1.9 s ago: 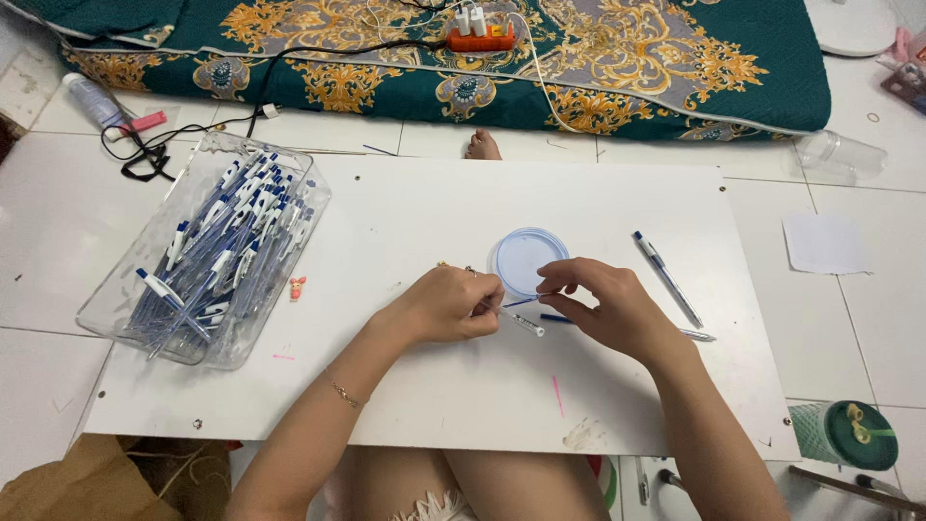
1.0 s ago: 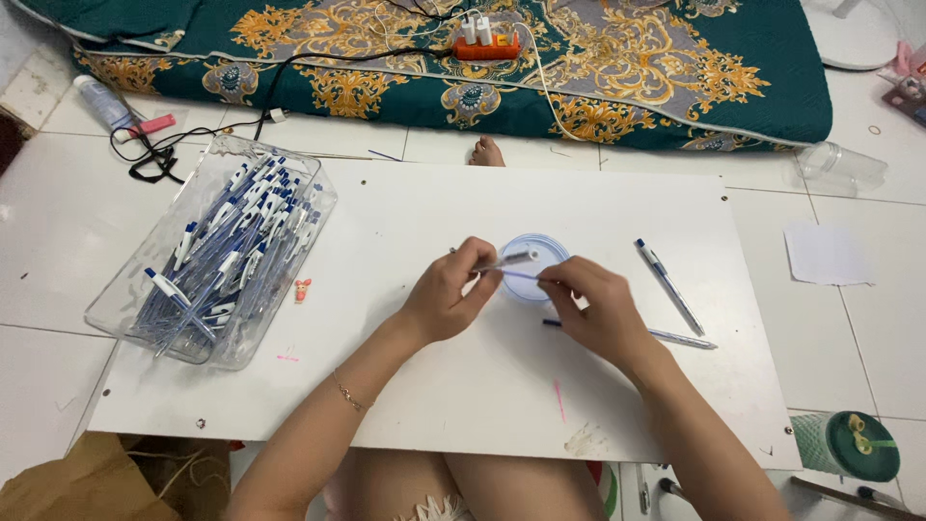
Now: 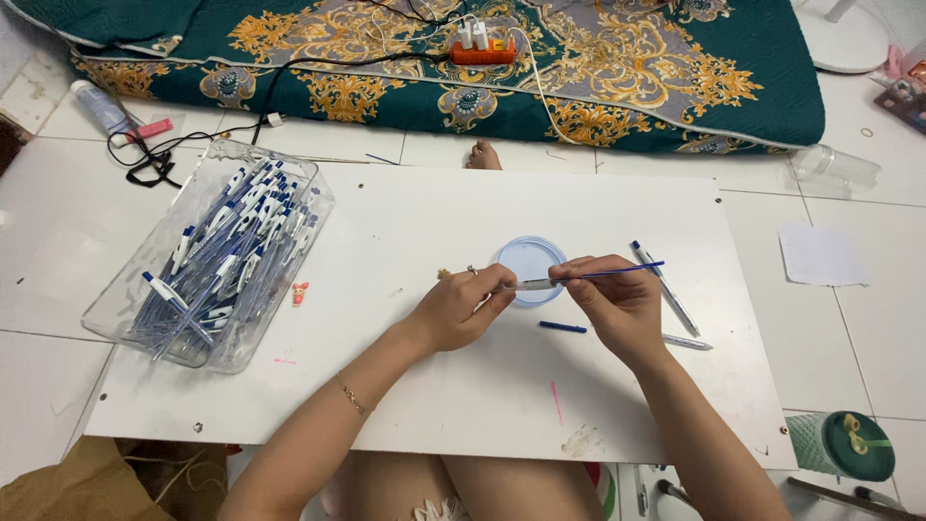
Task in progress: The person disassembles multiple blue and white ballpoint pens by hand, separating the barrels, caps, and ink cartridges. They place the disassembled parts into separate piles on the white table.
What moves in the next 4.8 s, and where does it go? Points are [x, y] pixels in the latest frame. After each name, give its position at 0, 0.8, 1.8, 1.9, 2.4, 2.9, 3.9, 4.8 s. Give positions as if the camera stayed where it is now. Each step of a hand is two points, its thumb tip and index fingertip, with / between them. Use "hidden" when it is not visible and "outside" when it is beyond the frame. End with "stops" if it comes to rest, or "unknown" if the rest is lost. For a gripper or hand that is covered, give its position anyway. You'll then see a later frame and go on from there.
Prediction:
clear pen barrel with white grip: [512, 287] [493, 253] [508, 284] [508, 283] [502, 281] [500, 280] [501, 285] [499, 276]
short blue pen cap: [563, 327] [561, 330] [574, 270] [575, 272] [558, 276] [545, 279] [534, 291] [535, 276]
blue and white ballpoint pen: [671, 339] [671, 339] [671, 339] [671, 339] [671, 339] [671, 339] [671, 339] [648, 322]
left hand: [510, 292]/[510, 292] [487, 260]/[508, 254] [513, 286]/[522, 273] [514, 286]/[522, 274] [507, 284]/[514, 270] [503, 278]/[506, 267] [508, 288]/[510, 273] [490, 272]/[490, 272]
right hand: [563, 279]/[565, 276] [569, 350]/[568, 330] [569, 280]/[570, 251] [571, 280]/[570, 251] [573, 273]/[558, 268] [558, 280]/[543, 273] [537, 297]/[526, 277] [651, 320]/[659, 308]

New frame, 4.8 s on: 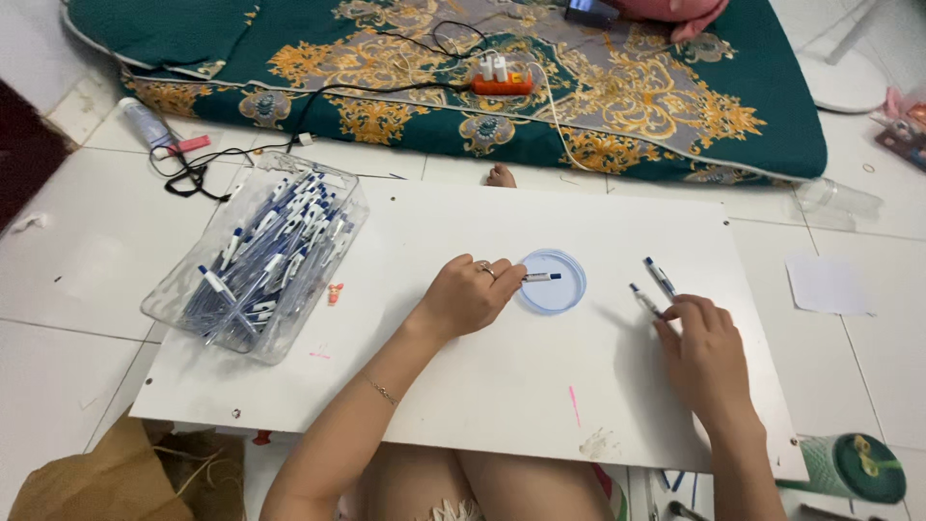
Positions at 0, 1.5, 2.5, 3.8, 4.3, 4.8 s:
blue and white ballpoint pen: [670, 291] [382, 295] [392, 278] [590, 277] [620, 252] [617, 255]
blue and white ballpoint pen: [660, 317] [367, 301] [379, 285] [586, 282] [617, 258] [614, 259]
round light blue plastic dish: [550, 282] [550, 282] [550, 282] [617, 271] [647, 265] [644, 269]
left hand: [513, 274]/[513, 274] [282, 254]/[261, 233] [220, 322]/[239, 317] [260, 286]/[241, 284] [291, 287]/[260, 269] [301, 270]/[267, 223]
right hand: [661, 327]/[668, 317] [396, 301]/[395, 284] [416, 277]/[410, 266] [588, 279]/[596, 268] [610, 262]/[630, 252] [607, 263]/[626, 262]

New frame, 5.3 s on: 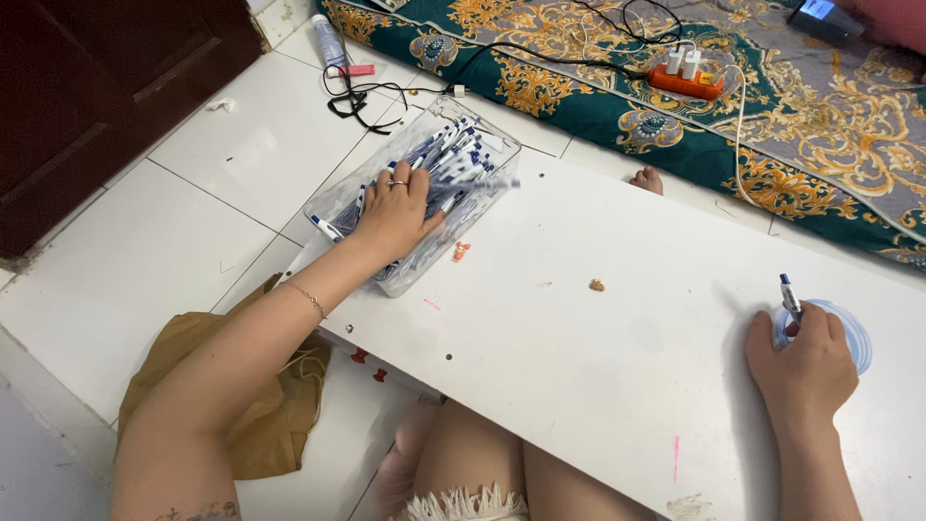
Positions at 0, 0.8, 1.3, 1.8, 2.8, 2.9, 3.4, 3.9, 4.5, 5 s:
blue and white ballpoint pen: [794, 311] [787, 308] [788, 309] [782, 307] [774, 320] [739, 321] [730, 313] [710, 318] [705, 326] [714, 321]
blue and white ballpoint pen: [793, 317] [786, 313] [786, 313] [780, 313] [801, 338] [767, 322] [852, 350] [866, 354] [815, 377] [803, 378]
bunch of blue and white pens: [438, 162] [435, 157] [479, 100] [530, 235] [524, 246] stops
short blue pen cap: hidden hidden hidden hidden hidden hidden [778, 286] [735, 269] [733, 278] [742, 285]
left hand: [443, 213]/[420, 186] [431, 198]/[415, 173] [481, 145]/[467, 113] [521, 257]/[527, 233] [728, 339]/[715, 337] [714, 341]/[716, 344] [708, 324]/[734, 334] [702, 334]/[715, 327] [699, 344]/[717, 339] [699, 349]/[718, 349]
right hand: [769, 319]/[793, 324] [766, 316]/[785, 324] [768, 315]/[786, 320] [761, 313]/[780, 321] [788, 310]/[774, 306] [746, 305]/[735, 298] outside/[864, 365] outside/[892, 378] [846, 345]/[749, 343] [830, 352]/[752, 353]

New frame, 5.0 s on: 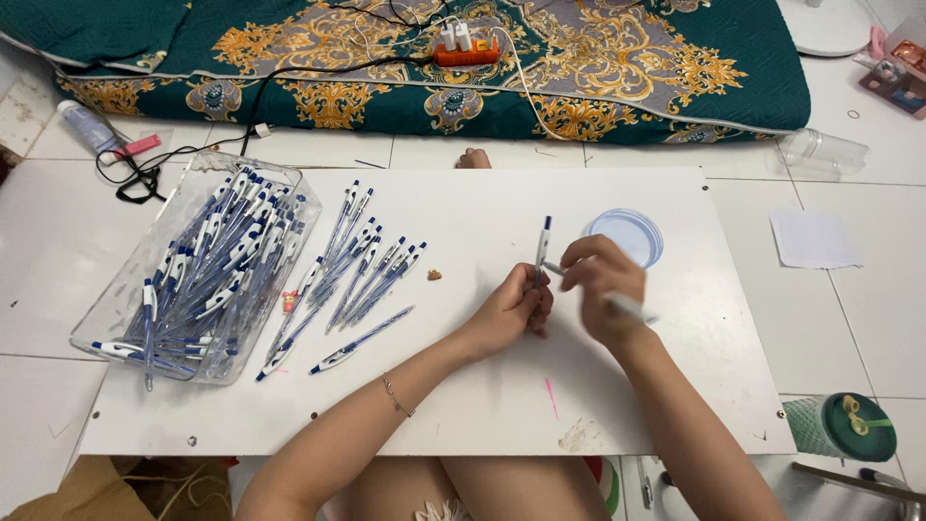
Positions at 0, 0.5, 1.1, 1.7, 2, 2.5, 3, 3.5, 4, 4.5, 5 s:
blue and white ballpoint pen: [540, 263] [535, 273] [533, 280] [516, 278] [519, 292] [536, 230] [557, 242] [589, 235] [643, 211] [669, 217] [604, 243]
blue and white ballpoint pen: [596, 289] [628, 243] [609, 267] [610, 267] [639, 270] [634, 274] [583, 287] [607, 252] [638, 231] [663, 239] [615, 256]
short blue pen cap: [547, 223] [574, 251] [565, 264] [557, 265] [595, 276] stops
thin blue ink cartridge: hidden hidden hidden hidden hidden hidden hidden [556, 285] [557, 284] [549, 288] [518, 267]
left hand: [539, 293]/[552, 285] [535, 276]/[535, 290] [526, 287]/[555, 265] [515, 278]/[538, 265] [505, 249]/[510, 242] [493, 257]/[507, 243] [543, 285]/[547, 271] [547, 293]/[562, 295] [545, 294]/[564, 301] [539, 299]/[556, 295] [510, 286]/[510, 273]
right hand: [598, 262]/[561, 284] [579, 234]/[580, 242] [571, 255]/[569, 254] [578, 261]/[570, 256] [616, 277]/[612, 269] [611, 289]/[610, 279] [545, 285]/[538, 266] [577, 241]/[575, 244] [618, 232]/[615, 230] [641, 232]/[652, 250] [587, 250]/[592, 253]

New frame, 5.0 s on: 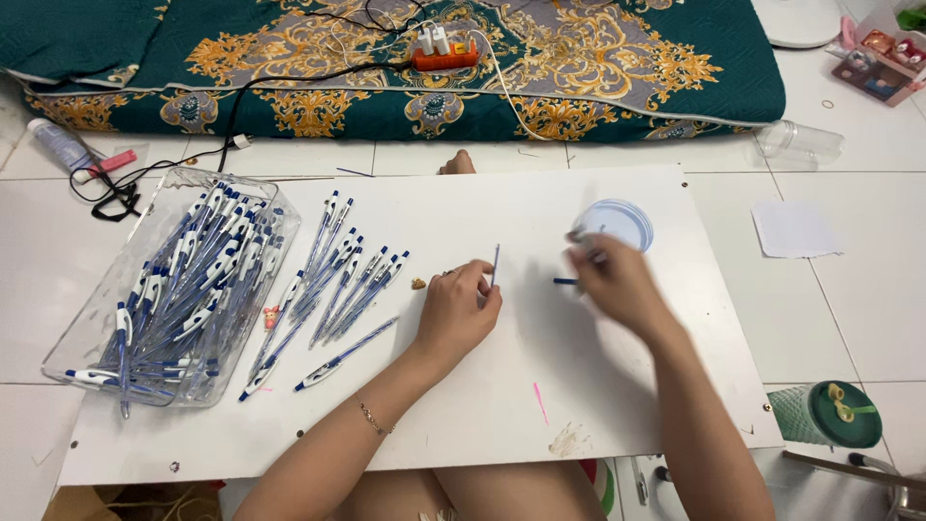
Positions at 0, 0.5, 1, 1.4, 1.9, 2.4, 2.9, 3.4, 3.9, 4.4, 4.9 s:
blue and white ballpoint pen: [583, 243] [541, 272] [519, 282] stops
blue and white ballpoint pen: [596, 255] [538, 287] [550, 285] [592, 281] [616, 274] [621, 250] [599, 275] [587, 316] [588, 314] [629, 290] [641, 284]
blue and white ballpoint pen: [347, 353] [347, 353] [347, 353] [347, 353] [406, 313] [464, 273] [489, 242] [515, 271] [513, 274] [522, 290] [514, 291]
thin blue ink cartridge: [493, 274] [461, 267] [453, 271] [456, 285] stops
short blue pen cap: hidden hidden hidden hidden hidden [531, 271] [510, 187] [531, 223] [538, 227] [569, 254] [577, 252]
left hand: [493, 289]/[493, 276] [474, 275]/[476, 264] [477, 277]/[478, 275] [426, 295]/[423, 294] [389, 327]/[389, 331] [439, 261]/[462, 250] [482, 256]/[507, 240] [515, 291]/[522, 274] [512, 298]/[515, 282] [518, 301]/[529, 290] [507, 298]/[530, 290]
right hand: [569, 250]/[574, 252] [526, 291]/[524, 257] [524, 288]/[527, 264] [571, 287]/[569, 272] [587, 280]/[591, 264] [604, 246]/[603, 221] [583, 251]/[550, 249] [535, 284]/[541, 283] [534, 283]/[540, 282] [573, 249]/[561, 246] [593, 237]/[585, 243]

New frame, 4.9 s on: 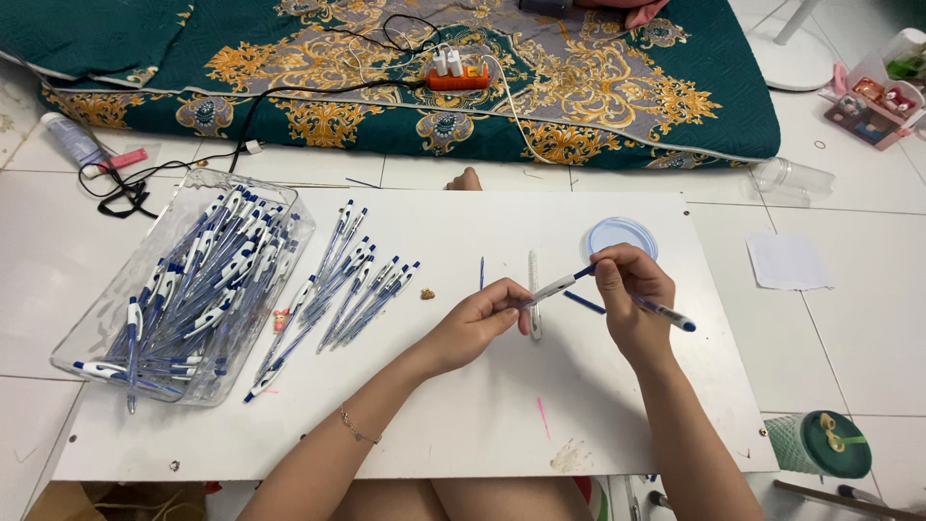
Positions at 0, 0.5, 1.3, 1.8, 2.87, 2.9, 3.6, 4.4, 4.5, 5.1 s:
blue and white ballpoint pen: [534, 297] [534, 297] [534, 297] [534, 297] [534, 297] [534, 297] [534, 297] [534, 297] [528, 295] [507, 238]
blue and white ballpoint pen: [644, 304] [616, 306] [613, 295] [607, 299] [690, 280] [693, 279] [654, 252] [543, 293] [541, 293] [510, 246]
blue and white ballpoint pen: [530, 301] [507, 288] [484, 286] [499, 307] [635, 258] [638, 257] [657, 263] [547, 287] [547, 286] [509, 242]
short blue pen cap: [584, 271] [562, 274] [580, 285] [578, 288] [591, 291] [591, 291] [591, 291] hidden hidden hidden
thin blue ink cartridge: hidden hidden hidden hidden [536, 312] [536, 313] [500, 281] [483, 283] stops
left hand: [514, 311]/[537, 304] [505, 291]/[524, 285] [477, 290]/[486, 240] [485, 266]/[485, 258] [527, 317]/[541, 313] [527, 316]/[542, 312] [494, 299]/[503, 294] [483, 298]/[481, 296] [480, 297]/[481, 298] [483, 315]/[484, 316]
right hand: [600, 256]/[592, 262] [573, 268]/[569, 271] [612, 309]/[598, 288] [613, 311]/[595, 288] [642, 241]/[623, 244] [646, 239]/[626, 243] [627, 243]/[632, 246] [539, 297]/[558, 272] [530, 300]/[555, 275] [519, 251]/[510, 237]

